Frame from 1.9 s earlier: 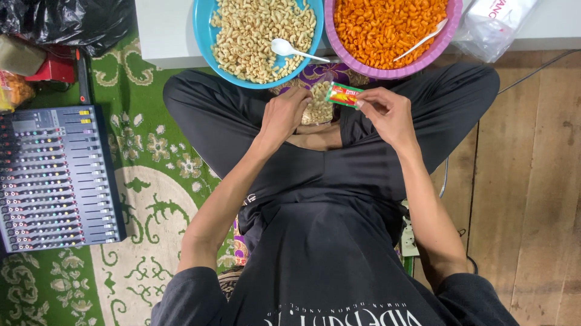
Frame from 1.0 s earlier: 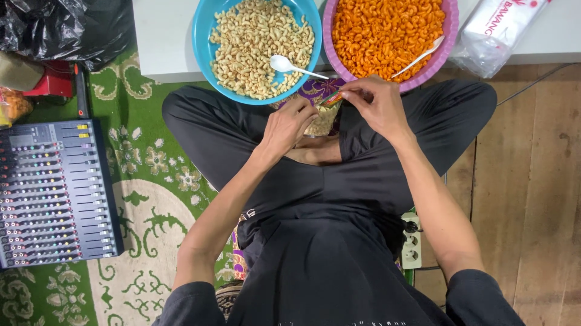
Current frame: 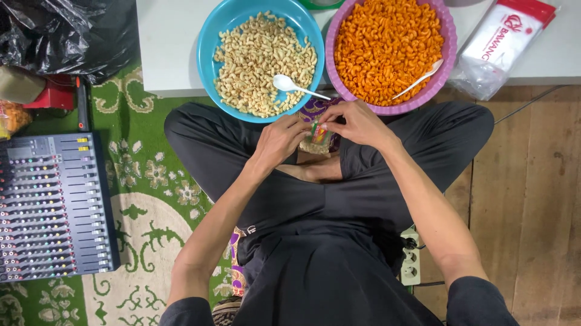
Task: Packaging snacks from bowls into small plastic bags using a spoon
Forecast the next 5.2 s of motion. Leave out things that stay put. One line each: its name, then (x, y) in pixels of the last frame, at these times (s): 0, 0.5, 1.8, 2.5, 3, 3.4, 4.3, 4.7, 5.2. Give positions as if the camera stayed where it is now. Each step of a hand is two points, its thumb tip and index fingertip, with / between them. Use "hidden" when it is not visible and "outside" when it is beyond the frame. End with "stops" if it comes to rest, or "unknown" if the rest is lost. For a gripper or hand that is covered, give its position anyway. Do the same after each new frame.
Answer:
small green, red and yellow sachet: (319, 131) (315, 131) (326, 128) (317, 140) (316, 128) (315, 136) (311, 141) stops
right hand: (323, 128)/(320, 126) (322, 127)/(318, 126) (336, 123)/(328, 123) (327, 133)/(323, 131) (323, 123)/(318, 122) (320, 130)/(318, 127) (319, 138)/(318, 136) (322, 140)/(322, 141) (322, 140)/(325, 143)

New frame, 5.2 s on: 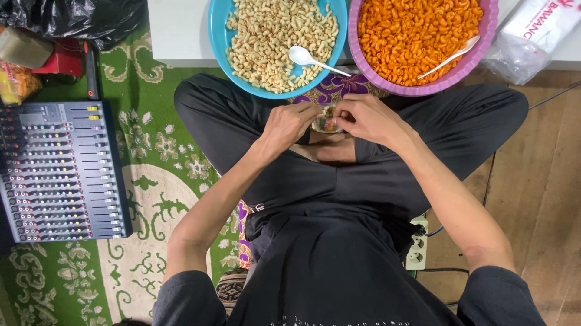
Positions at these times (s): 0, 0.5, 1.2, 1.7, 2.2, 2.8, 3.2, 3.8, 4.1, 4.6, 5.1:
clear plastic bag of pale snacks: (326, 121) (322, 124) (330, 127) (329, 129) (331, 114) (336, 118) (336, 119) (326, 138) (325, 142) (316, 147) (326, 144)
small green, red and yellow sachet: (329, 122) (327, 127) hidden hidden hidden (334, 126) (338, 129) (327, 136) (326, 141) (317, 143) hidden
left hand: (317, 114)/(320, 114) (317, 118)/(320, 120) (315, 130)/(314, 132) (315, 132)/(314, 133) (315, 115)/(319, 111) (339, 134)/(335, 93) (334, 136)/(331, 106) (327, 145)/(318, 122) (331, 160)/(313, 122) (325, 163)/(303, 121) (339, 171)/(308, 139)
right hand: (337, 119)/(340, 122) (333, 126)/(339, 128) (351, 132)/(353, 129) (353, 127)/(353, 127) (351, 116)/(352, 116) (351, 118)/(347, 119) (355, 117)/(356, 109) (337, 152)/(347, 131) (338, 159)/(346, 137) (334, 168)/(341, 147) (344, 181)/(343, 143)

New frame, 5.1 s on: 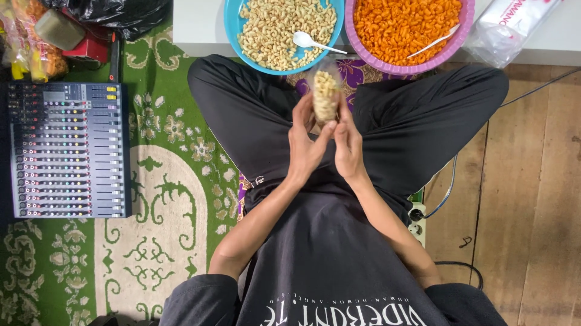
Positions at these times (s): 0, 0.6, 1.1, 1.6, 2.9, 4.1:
clear plastic bag of pale snacks: (325, 95) (325, 100) (328, 102) (341, 66) outside outside
small green, red and yellow sachet: hidden hidden (333, 108) (340, 77) outside outside
left hand: (337, 123)/(309, 93) (338, 126)/(311, 93) (328, 121)/(324, 84) (337, 92)/(329, 47) outside unknown
right hand: (341, 125)/(341, 95) (356, 135)/(340, 100) (332, 136)/(335, 105) (345, 90)/(349, 70) outside outside

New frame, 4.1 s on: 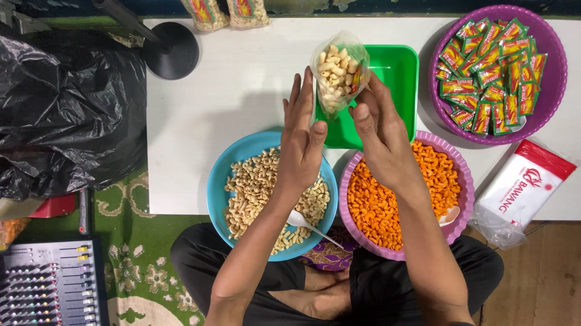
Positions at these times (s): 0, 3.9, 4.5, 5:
clear plastic bag of pale snacks: (340, 74) hidden (337, 87) (350, 81)
right hand: (358, 104)/(361, 68) outside/(310, 319) (380, 150)/(379, 105) (378, 133)/(368, 82)

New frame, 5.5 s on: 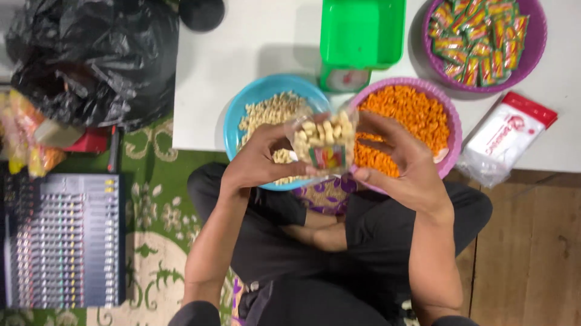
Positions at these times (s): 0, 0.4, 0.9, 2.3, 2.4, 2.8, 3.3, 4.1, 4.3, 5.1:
clear plastic bag of pale snacks: (325, 145) (323, 237) (316, 266) (318, 288) (318, 288) (319, 290) (320, 288) (320, 278) (321, 277) (321, 294)
small green, red and yellow sachet: (328, 158) (328, 245) (316, 284) (321, 302) (321, 301) (320, 306) (322, 300) (320, 292) (321, 292) (322, 307)
left hand: (315, 170)/(322, 132) (320, 256)/(321, 209) (315, 289)/(308, 246) (318, 299)/(314, 259) (318, 297)/(314, 259) (320, 303)/(312, 257) (319, 301)/(315, 264) (318, 297)/(312, 257) (319, 298)/(314, 258) (314, 298)/(312, 273)
right hand: (357, 174)/(364, 117) (333, 255)/(331, 216) (328, 286)/(334, 250) (327, 298)/(327, 263) (326, 298)/(323, 267) (322, 304)/(322, 260) (323, 297)/(324, 258) (326, 285)/(330, 257) (329, 285)/(333, 257) (324, 302)/(322, 268)

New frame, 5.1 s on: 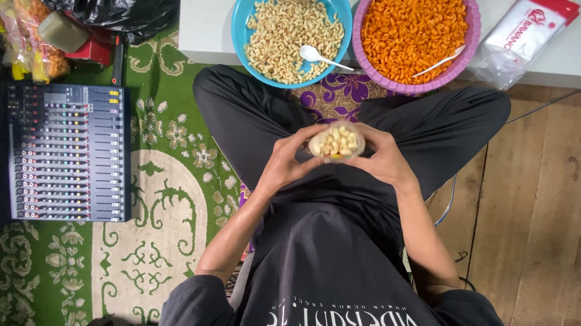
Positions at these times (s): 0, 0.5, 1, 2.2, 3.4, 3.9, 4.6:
clear plastic bag of pale snacks: (336, 143) (333, 135) (336, 120) outside outside outside hidden
small green, red and yellow sachet: (336, 156) (333, 146) (333, 133) outside outside outside hidden
left hand: (327, 160)/(326, 129) (329, 159)/(326, 127) (324, 140)/(317, 113) outside outside outside outside
right hand: (337, 162)/(336, 129) (333, 158)/(336, 135) (334, 143)/(341, 118) outside outside outside outside

